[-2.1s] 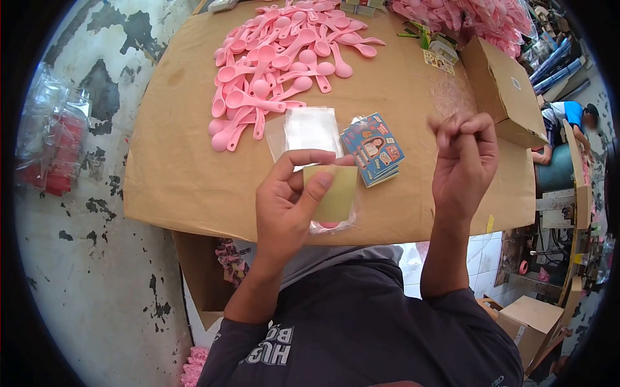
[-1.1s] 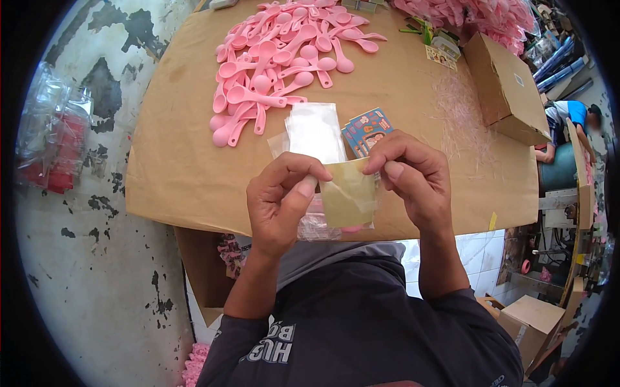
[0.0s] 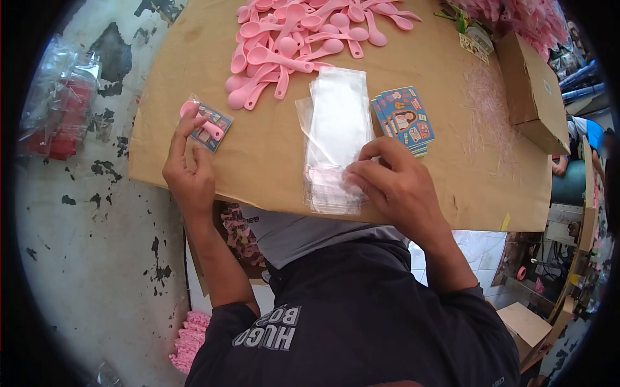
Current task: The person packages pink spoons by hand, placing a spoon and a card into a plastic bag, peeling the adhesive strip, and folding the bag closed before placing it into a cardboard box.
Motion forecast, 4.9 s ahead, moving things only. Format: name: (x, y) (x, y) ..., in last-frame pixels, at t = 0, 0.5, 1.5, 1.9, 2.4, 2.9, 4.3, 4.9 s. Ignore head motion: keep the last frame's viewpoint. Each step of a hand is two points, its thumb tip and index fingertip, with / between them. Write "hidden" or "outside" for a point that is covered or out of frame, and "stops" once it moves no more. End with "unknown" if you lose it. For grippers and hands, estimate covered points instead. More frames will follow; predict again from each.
clear plastic bag: (336, 145) (336, 181) (320, 146) (319, 140) (357, 138) (353, 151) (247, 143) (286, 124)
blue picture card with yellow back: (405, 116) (405, 116) (393, 140) (361, 156) (363, 137) (334, 143) (237, 141) (268, 117)
pink plastic spoon: (400, 14) (400, 14) (400, 14) (400, 14) (400, 14) (400, 14) (403, 10) (335, 144)
left hand: (197, 139)/(208, 118) (335, 157)/(345, 162) (301, 110)/(308, 95) (312, 112)/(319, 98) (349, 120)/(351, 105) (327, 102)/(298, 56) (205, 112)/(220, 87) (229, 96)/(255, 63)
right hand: (355, 178)/(361, 172) (353, 184)/(354, 174) (416, 144)/(409, 136) (388, 155)/(381, 150) (395, 148)/(396, 138) (369, 156)/(371, 153) (419, 20)/(417, 15) (371, 172)/(361, 153)

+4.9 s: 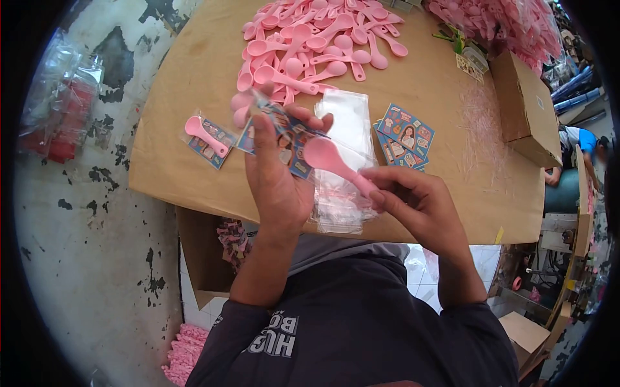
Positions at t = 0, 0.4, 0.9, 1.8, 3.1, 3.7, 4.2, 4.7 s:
clear plastic bag: (295, 147) (341, 173) (328, 162) (361, 167) (353, 187) (375, 179) (385, 180) (385, 184)
blue picture card with yellow back: (278, 139) (324, 161) (314, 151) (360, 174) (353, 187) (375, 179) (384, 180) (385, 184)
pink plastic spoon: (339, 166) (322, 152) (307, 138) (355, 208) (348, 219) hidden hidden hidden
left hand: (243, 118)/(266, 85) (295, 126)/(323, 99) (291, 106)/(324, 87) (370, 157)/(360, 111) (363, 168)/(364, 145) (379, 161)/(380, 139) (357, 158)/(363, 147) (374, 170)/(370, 141)
right hand: (374, 193)/(364, 175) (367, 184)/(386, 170) (410, 158)/(403, 125) (397, 153)/(418, 122) (516, 132)/(521, 119) (403, 155)/(396, 145) (416, 162)/(409, 156) (409, 170)/(415, 148)

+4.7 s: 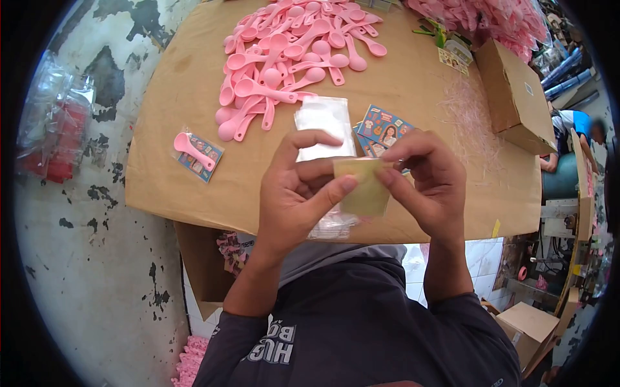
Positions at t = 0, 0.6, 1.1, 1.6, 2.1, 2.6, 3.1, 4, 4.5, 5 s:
clear plastic bag: (361, 188) (207, 148) (199, 140) stops
blue picture card with yellow back: (361, 188) (207, 150) (200, 143) stops
clear plastic bag: hidden (325, 159) (325, 159) (286, 172) (284, 146) (235, 142) (270, 163) (321, 173) (339, 150) (324, 169)
blue picture card with yellow back: (386, 131) (386, 131) (388, 131) (412, 119) (329, 163) (333, 154) (342, 162) (329, 167) (333, 147) (311, 160)
left hand: (348, 175)/(343, 146) (194, 163)/(196, 138) (295, 166)/(282, 157) (273, 150)/(274, 158) (291, 153)/(293, 154) (228, 138)/(234, 124) (268, 142)/(272, 122) (317, 157)/(317, 128) (349, 152)/(336, 109) (300, 134)/(279, 75)
right hand: (385, 172)/(388, 148) (398, 145)/(409, 123) (403, 134)/(414, 126) (441, 131)/(437, 130) (359, 173)/(362, 168) (360, 166)/(358, 155) (366, 173)/(358, 169) (361, 179)/(360, 169) (366, 158)/(371, 150) (342, 177)/(350, 173)

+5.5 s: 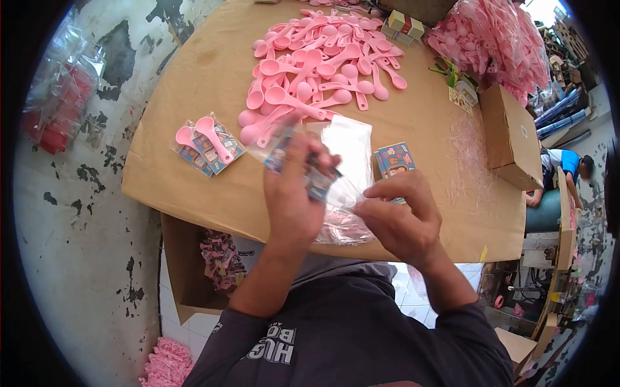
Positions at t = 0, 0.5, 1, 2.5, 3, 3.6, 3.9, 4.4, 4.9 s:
clear plastic bag: (310, 170) (271, 176) (258, 161) (354, 215) (367, 191) (380, 218) (377, 217) (368, 204) (385, 210)
blue picture card with yellow back: (302, 164) (264, 173) (250, 160) (351, 201) (366, 201) (377, 224) (376, 220) (368, 205) (383, 209)
pink plastic spoon: (351, 87) (336, 86) (385, 164) (349, 190) (360, 232) hidden hidden hidden (379, 240)
left hand: (299, 135)/(303, 112) (230, 145)/(242, 125) (205, 142)/(220, 116) (343, 154)/(370, 146) (376, 178)/(374, 150) (385, 209)/(390, 163) (390, 204)/(385, 168) (374, 184)/(375, 169) (365, 187)/(370, 175)
right hand: (360, 209)/(364, 200) (332, 91)/(323, 75) (427, 159)/(433, 153) (370, 208)/(358, 198) (394, 188)/(415, 151) (407, 174)/(414, 160) (458, 158)/(464, 150) (401, 189)/(397, 178) (416, 186)/(409, 183)

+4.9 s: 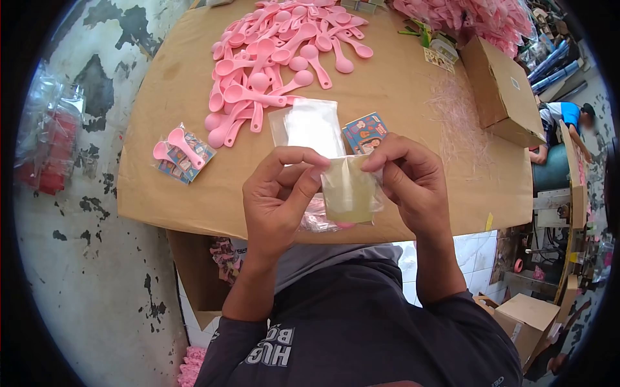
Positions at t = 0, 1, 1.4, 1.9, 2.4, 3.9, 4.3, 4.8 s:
clear plastic bag: (350, 190) (348, 183) (332, 167) (189, 133) stops
blue picture card with yellow back: (349, 190) (348, 183) (333, 167) (192, 134) stops
pink plastic spoon: (346, 224) hidden hidden (185, 134) stops
clear plastic bag: hidden hidden hidden (308, 161) (301, 167) (291, 163) (264, 151) (267, 153)
blue picture card with yellow back: (366, 134) (366, 134) (366, 134) (366, 134) (366, 134) (344, 162) (346, 156) (357, 162)
left hand: (318, 169)/(322, 155) (342, 169)/(345, 150) (314, 177)/(309, 148) (235, 166)/(227, 142) (284, 175)/(293, 186) (279, 140)/(287, 119) stops
right hand: (380, 157)/(370, 156) (369, 173)/(365, 160) (353, 178)/(360, 132) (324, 192)/(325, 168) (324, 191)/(319, 179) (366, 168)/(362, 160) (366, 162)/(361, 152) (378, 164)/(373, 154)

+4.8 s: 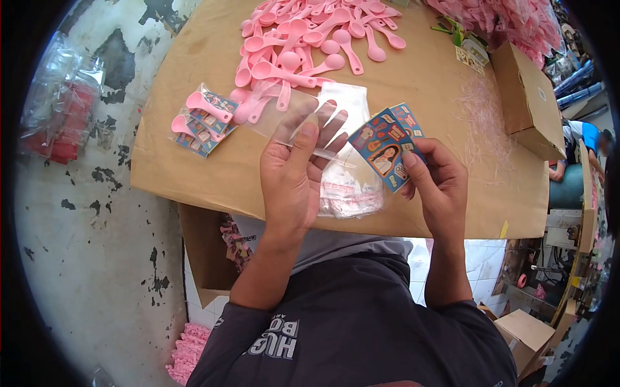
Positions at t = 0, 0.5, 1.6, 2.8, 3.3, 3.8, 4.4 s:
clear plastic bag: (295, 131) (323, 135) (334, 136) (360, 147) (366, 142) (358, 161) (372, 167)
blue picture card with yellow back: (386, 150) (416, 140) (380, 158) (379, 148) (372, 142) (376, 161) (362, 152)
left hand: (308, 119)/(315, 99) (315, 114)/(325, 93) (333, 120)/(344, 96) (364, 131)/(376, 118) (371, 150)/(380, 127) (351, 133)/(346, 92) (366, 133)/(374, 89)
right hand: (408, 154)/(402, 144) (422, 157)/(434, 141) (405, 183)/(395, 167) (403, 171)/(393, 152) (395, 153)/(396, 130) (382, 166)/(370, 160) (373, 169)/(385, 169)

